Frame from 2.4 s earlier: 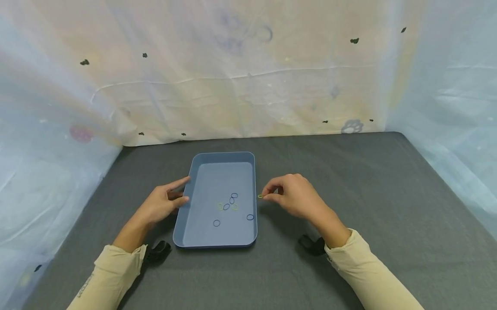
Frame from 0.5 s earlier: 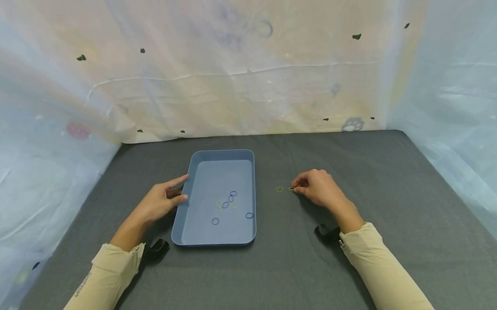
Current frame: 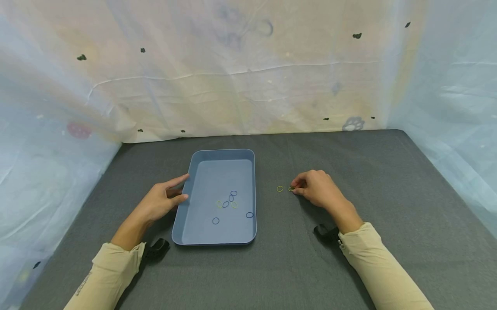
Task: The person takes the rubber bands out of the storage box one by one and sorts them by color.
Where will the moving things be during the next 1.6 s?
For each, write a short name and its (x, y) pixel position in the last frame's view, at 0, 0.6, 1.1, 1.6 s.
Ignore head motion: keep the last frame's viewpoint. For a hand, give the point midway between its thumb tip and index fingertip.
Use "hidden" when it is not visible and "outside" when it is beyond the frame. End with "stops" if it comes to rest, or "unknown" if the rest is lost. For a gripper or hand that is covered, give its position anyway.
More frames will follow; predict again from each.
right hand: (290, 190) (291, 190) (290, 190) (268, 191)

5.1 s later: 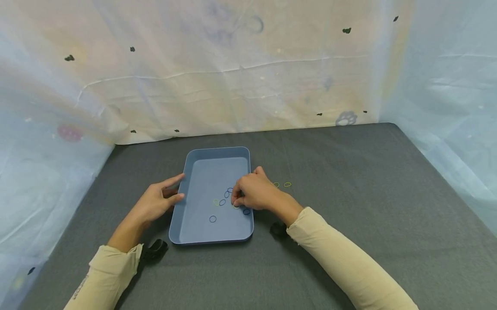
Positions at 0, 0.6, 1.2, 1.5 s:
yellow rubber band: (234, 205) (240, 195) (254, 192) (259, 190)
right hand: (231, 206) (236, 195) (249, 191) (255, 190)

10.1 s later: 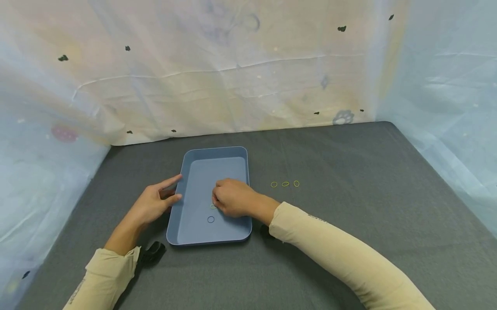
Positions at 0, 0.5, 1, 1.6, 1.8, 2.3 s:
yellow rubber band: (214, 206) (219, 206) (232, 200) (256, 192) (264, 192) (282, 189)
right hand: (213, 205) (217, 204) (230, 199) (253, 192) (262, 192) (280, 190)

